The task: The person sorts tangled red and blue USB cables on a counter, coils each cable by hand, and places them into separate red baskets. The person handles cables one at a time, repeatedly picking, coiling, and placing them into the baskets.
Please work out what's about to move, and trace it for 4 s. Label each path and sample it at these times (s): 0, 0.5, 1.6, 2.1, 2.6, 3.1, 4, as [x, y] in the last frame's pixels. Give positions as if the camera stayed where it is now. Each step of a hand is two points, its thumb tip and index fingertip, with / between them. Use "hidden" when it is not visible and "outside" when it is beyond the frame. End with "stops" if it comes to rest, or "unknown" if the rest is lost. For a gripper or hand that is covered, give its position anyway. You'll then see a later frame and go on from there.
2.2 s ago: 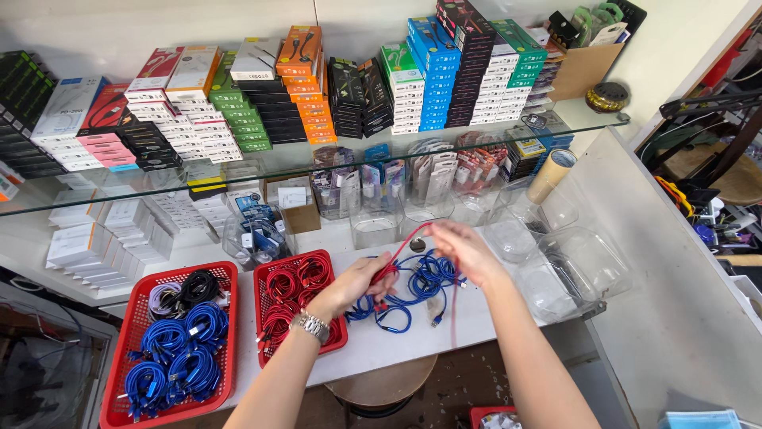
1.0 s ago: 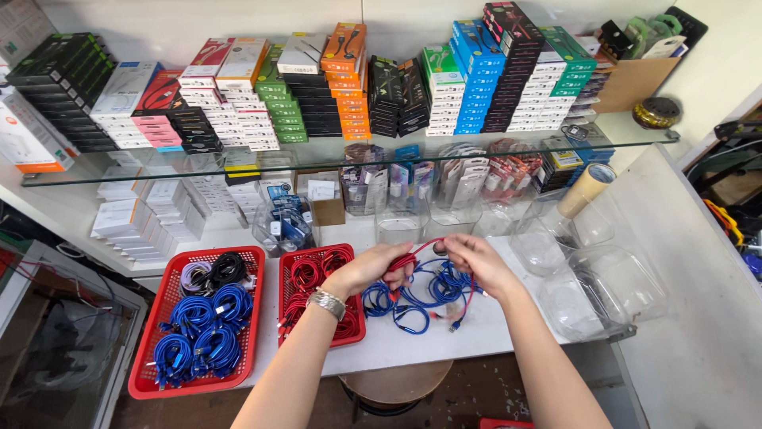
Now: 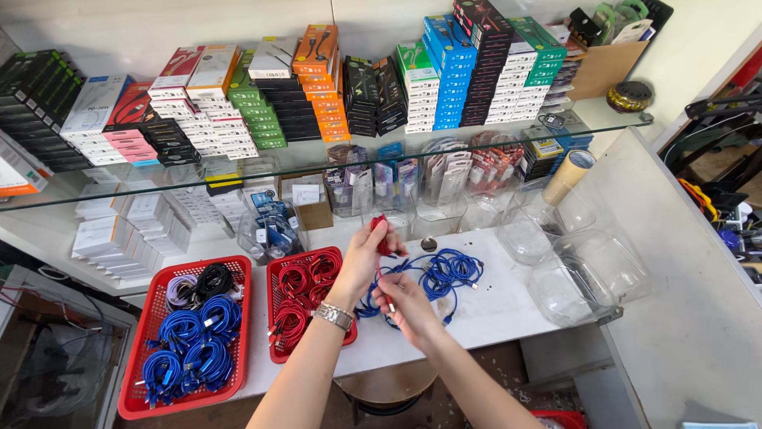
red USB cable: [381, 238] [391, 268] [369, 286] [313, 273] [296, 279] [326, 271] [326, 271]
blue USB cable: [450, 269] [450, 269] [450, 269] [450, 269] [450, 269] [448, 259] [448, 221]
left hand: [385, 227]/[393, 236] [393, 248]/[401, 262] [367, 281]/[373, 275] [306, 278]/[299, 263] [285, 284]/[282, 276] [365, 261]/[366, 255] [428, 236]/[418, 214]
right hand: [387, 276]/[385, 278] [402, 265]/[404, 241] [372, 284]/[372, 279] [322, 277]/[325, 275] [303, 280]/[307, 270] [409, 270]/[415, 264] [460, 209]/[453, 215]

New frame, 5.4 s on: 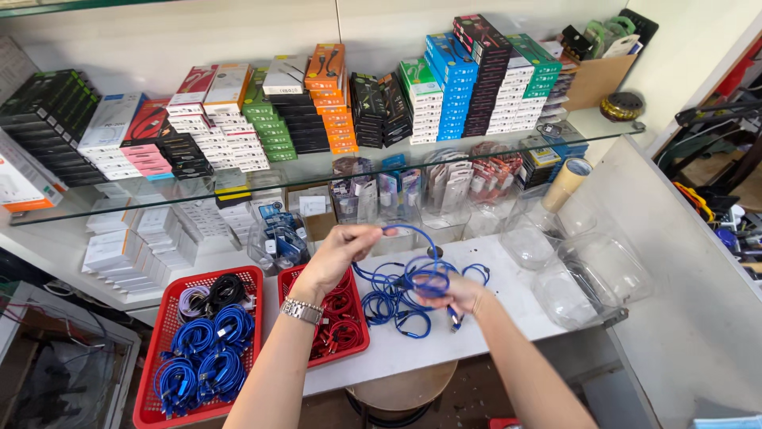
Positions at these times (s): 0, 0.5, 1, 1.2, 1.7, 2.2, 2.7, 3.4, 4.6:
blue USB cable: [419, 265] [412, 237] [408, 267] [414, 242] [383, 260] [404, 247] [392, 224] [394, 251] [416, 285]
left hand: [379, 233]/[391, 235] [349, 227]/[359, 229] [384, 231]/[394, 232] [344, 222]/[353, 221] [334, 220]/[342, 218] [344, 224]/[354, 227] [375, 231]/[388, 239] [384, 242]/[401, 255] [391, 267]/[384, 280]
right hand: [416, 280]/[407, 288] [481, 254]/[470, 258] [421, 272]/[416, 273] [457, 256]/[451, 258] [451, 312]/[449, 283] [433, 272]/[428, 266] [417, 223]/[413, 230] [415, 241]/[406, 243] [418, 261]/[410, 273]

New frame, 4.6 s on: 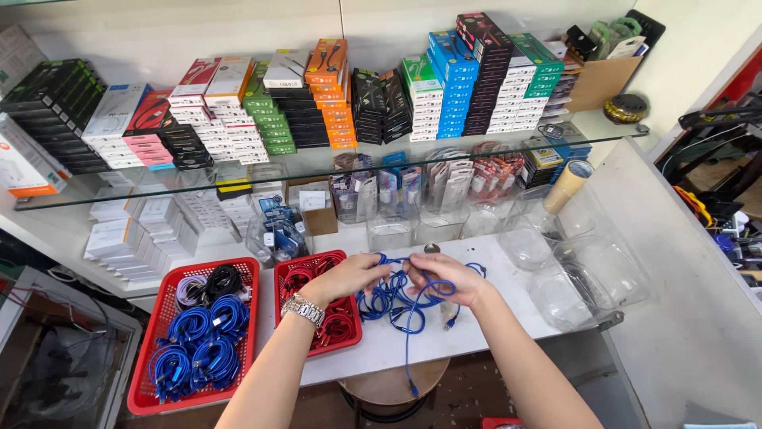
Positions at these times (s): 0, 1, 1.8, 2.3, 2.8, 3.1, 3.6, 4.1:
blue USB cable: [411, 281] [346, 225] [353, 245] [375, 251] [359, 254] [373, 262] [386, 263] [360, 274]
left hand: [388, 262]/[381, 276] [338, 202]/[349, 205] [358, 223]/[366, 231] [356, 233]/[362, 248] [359, 237]/[369, 242] [375, 253]/[384, 261] [378, 265]/[384, 260] [360, 270]/[358, 263]
right hand: [415, 258]/[406, 270] [372, 327]/[372, 338] [357, 304]/[349, 303] [394, 268]/[385, 266] [369, 280]/[364, 269] [379, 265]/[377, 243] [388, 259]/[387, 251] [364, 270]/[364, 260]

